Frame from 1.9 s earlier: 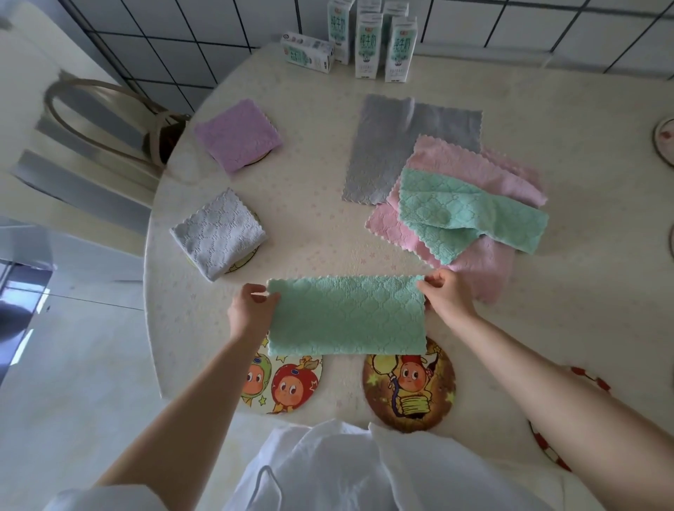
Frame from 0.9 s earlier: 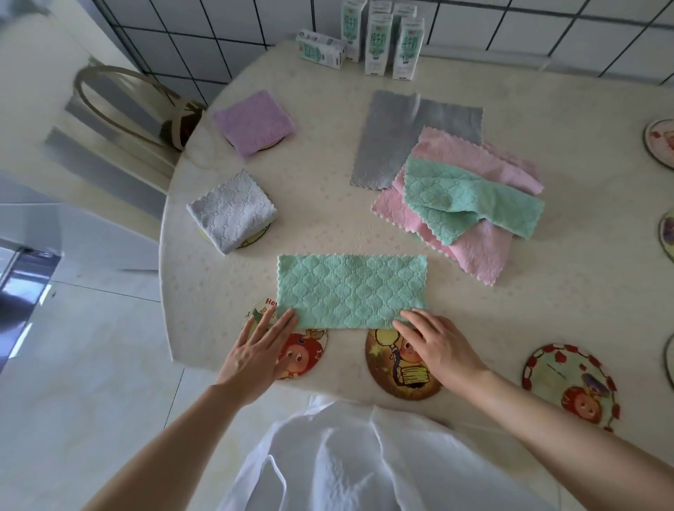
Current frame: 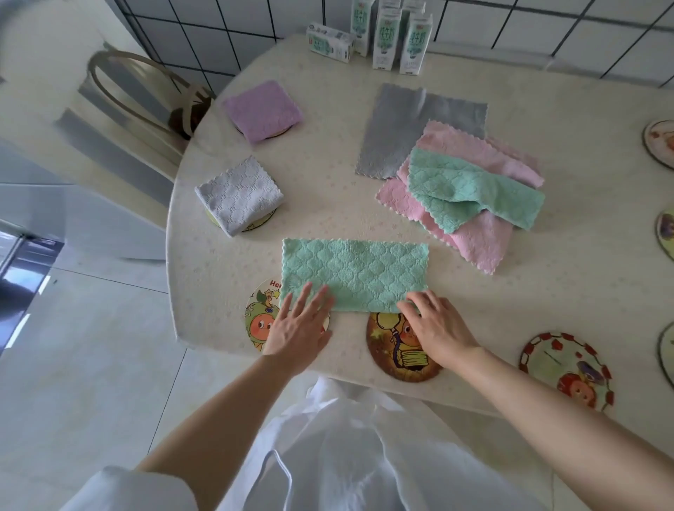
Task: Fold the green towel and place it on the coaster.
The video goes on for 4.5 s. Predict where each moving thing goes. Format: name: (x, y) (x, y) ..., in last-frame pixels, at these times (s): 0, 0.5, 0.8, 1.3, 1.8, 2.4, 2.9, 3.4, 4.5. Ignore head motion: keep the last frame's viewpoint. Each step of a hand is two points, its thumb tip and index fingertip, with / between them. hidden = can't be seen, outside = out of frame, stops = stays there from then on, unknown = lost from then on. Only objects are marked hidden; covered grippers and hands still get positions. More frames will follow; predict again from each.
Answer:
green towel with pink reverse: (355, 275) (359, 280) (369, 303) (367, 349) (354, 310) (353, 276) (354, 265) (354, 265) (260, 301)
left hand: (329, 329)/(329, 294) (338, 336)/(343, 296) (377, 347)/(384, 305) (351, 384)/(369, 359) (344, 311)/(334, 338) (328, 286)/(335, 309) (320, 274)/(313, 281) (328, 299)/(312, 303) (277, 306)/(275, 295)
right hand: (433, 330)/(409, 311) (430, 309)/(415, 305) (400, 342)/(389, 338) (437, 349)/(385, 333) (384, 328)/(380, 316) (377, 276)/(394, 291) (362, 276)/(387, 283) (372, 297)/(396, 287) (328, 304)/(327, 302)

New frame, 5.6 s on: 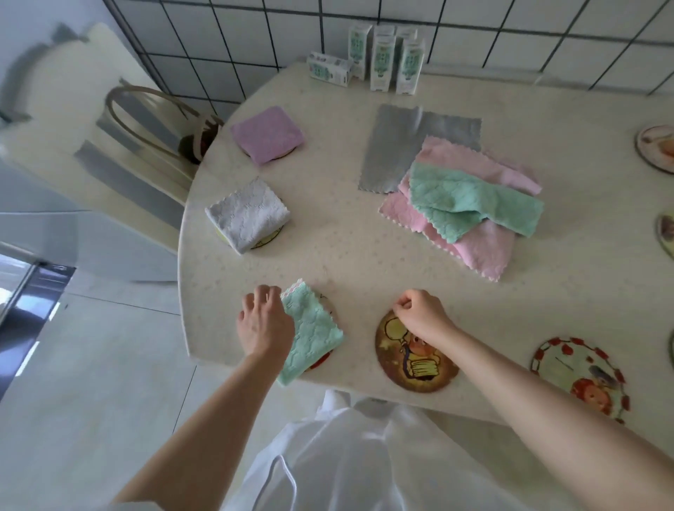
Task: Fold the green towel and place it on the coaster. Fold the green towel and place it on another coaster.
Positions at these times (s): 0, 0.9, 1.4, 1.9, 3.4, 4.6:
green towel with pink reverse: (306, 329) (277, 330) stops
green towel with pink reverse: (470, 201) (473, 198) (462, 206) (470, 204) (415, 209) (433, 316)
left hand: (277, 317)/(277, 290) (457, 198)/(451, 188) (442, 174)/(436, 167) (455, 176)/(451, 171) (347, 212)/(349, 208) (361, 319)/(362, 310)
right hand: (397, 304)/(398, 307) (525, 201)/(526, 193) (498, 193)/(498, 198) (498, 187)/(497, 195) (478, 203)/(476, 199) (500, 315)/(502, 312)

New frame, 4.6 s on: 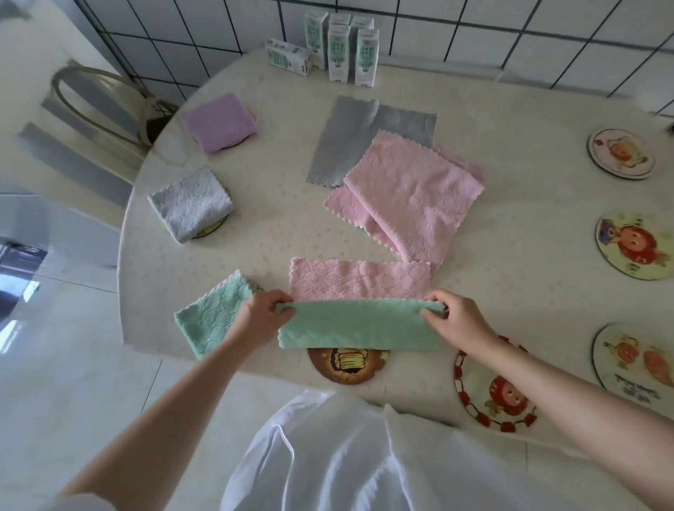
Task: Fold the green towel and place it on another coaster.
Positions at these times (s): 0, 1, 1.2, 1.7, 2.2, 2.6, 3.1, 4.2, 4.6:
green towel with pink reverse: (360, 311) (360, 295) (358, 294) (362, 291) (360, 291) (359, 293) (361, 291) (348, 323) (339, 312)
left hand: (289, 312)/(291, 304) (302, 259)/(297, 263) (302, 257)/(295, 263) (307, 280)/(317, 258) (329, 353)/(345, 314) (307, 362)/(310, 321) (321, 348)/(334, 305) (325, 373)/(349, 340) (323, 332)/(323, 345)
right hand: (424, 313)/(425, 310) (432, 271)/(432, 272) (431, 269)/(433, 271) (424, 283)/(421, 270) (420, 345)/(398, 328) (443, 357)/(416, 330) (434, 323)/(420, 321) (401, 342)/(371, 334) (373, 323)/(375, 323)

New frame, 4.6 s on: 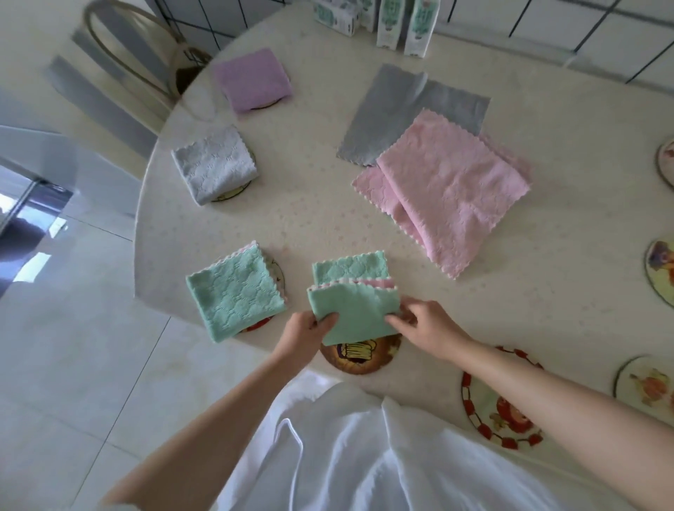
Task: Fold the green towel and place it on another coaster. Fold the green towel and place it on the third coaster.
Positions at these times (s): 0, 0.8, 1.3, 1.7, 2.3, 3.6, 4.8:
green towel with pink reverse: (353, 300) (355, 286) (354, 289) (353, 290) (353, 292) (361, 334) (374, 336)
left hand: (333, 318)/(332, 331) (332, 282)/(333, 295) (335, 291)/(326, 300) (337, 316)/(317, 292) (324, 312)/(326, 288) (321, 317)/(314, 305) (433, 259)/(438, 233)
right hand: (388, 317)/(389, 317) (382, 270)/(386, 278) (381, 269)/(387, 273) (374, 307)/(402, 276) (393, 307)/(401, 300) (399, 342)/(404, 340) (461, 256)/(469, 251)

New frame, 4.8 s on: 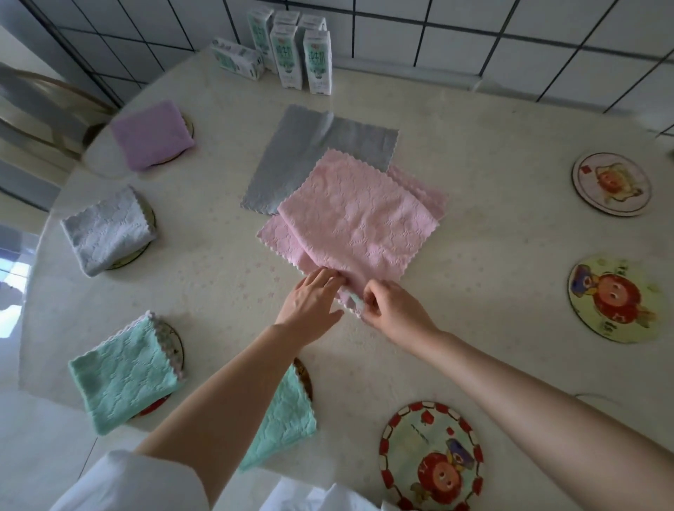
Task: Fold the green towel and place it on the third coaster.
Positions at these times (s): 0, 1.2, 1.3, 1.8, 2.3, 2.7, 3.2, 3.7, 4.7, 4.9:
pink and green two-sided towel: (358, 221) (397, 215) (414, 208) (498, 271) (485, 424) (486, 452) (480, 410) (469, 383) (483, 385) (476, 384)
left hand: (341, 311)/(345, 283) (309, 180)/(320, 180) (323, 168)/(338, 167) (389, 260)/(413, 247) (379, 468)/(388, 456) (361, 494)/(381, 490) (391, 377)/(392, 369) (391, 330)/(386, 323) (436, 423)/(468, 404) (431, 430)/(466, 406)
right hand: (363, 309)/(370, 303) (455, 210)/(460, 210) (491, 198)/(492, 202) (653, 339)/(656, 324) outside/(551, 497) outside (569, 417)/(564, 407) (555, 376)/(553, 370) (522, 441)/(501, 402) (507, 449)/(488, 409)

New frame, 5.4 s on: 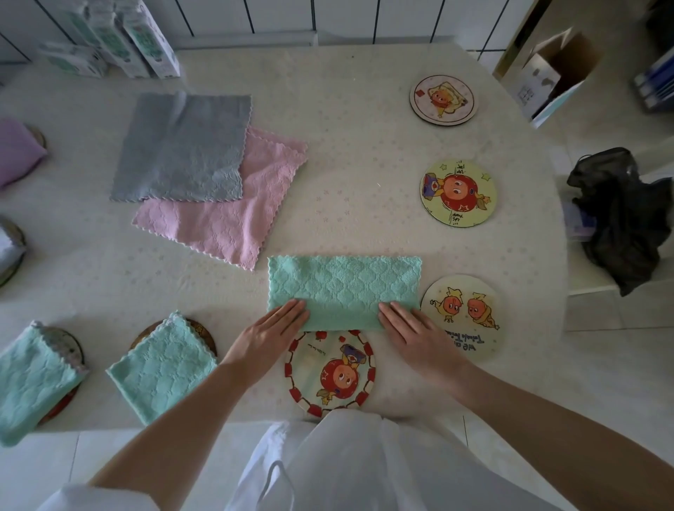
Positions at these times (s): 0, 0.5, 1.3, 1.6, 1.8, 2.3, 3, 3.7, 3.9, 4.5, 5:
pink and green two-sided towel: (344, 292) (344, 292) (359, 327) (359, 343) (358, 342) (352, 307) (350, 302) (345, 297) (346, 301) (354, 307) (344, 336)
left hand: (273, 343)/(302, 312) (293, 348)/(318, 320) (354, 383)/(372, 356) (343, 405)/(357, 374) (345, 398)/(358, 369) (328, 303)/(327, 322) (331, 303)/(319, 298) (345, 328)/(342, 296) (335, 329)/(331, 294) (328, 285)/(312, 284) (311, 328)/(312, 326)
right hand: (405, 336)/(386, 313) (428, 352)/(391, 314) (394, 376)/(385, 369) (426, 370)/(380, 357) (423, 370)/(380, 357) (379, 308)/(395, 321) (375, 289)/(389, 302) (377, 317)/(349, 284) (397, 322)/(369, 286) (380, 307)/(395, 295) (370, 321)/(375, 327)

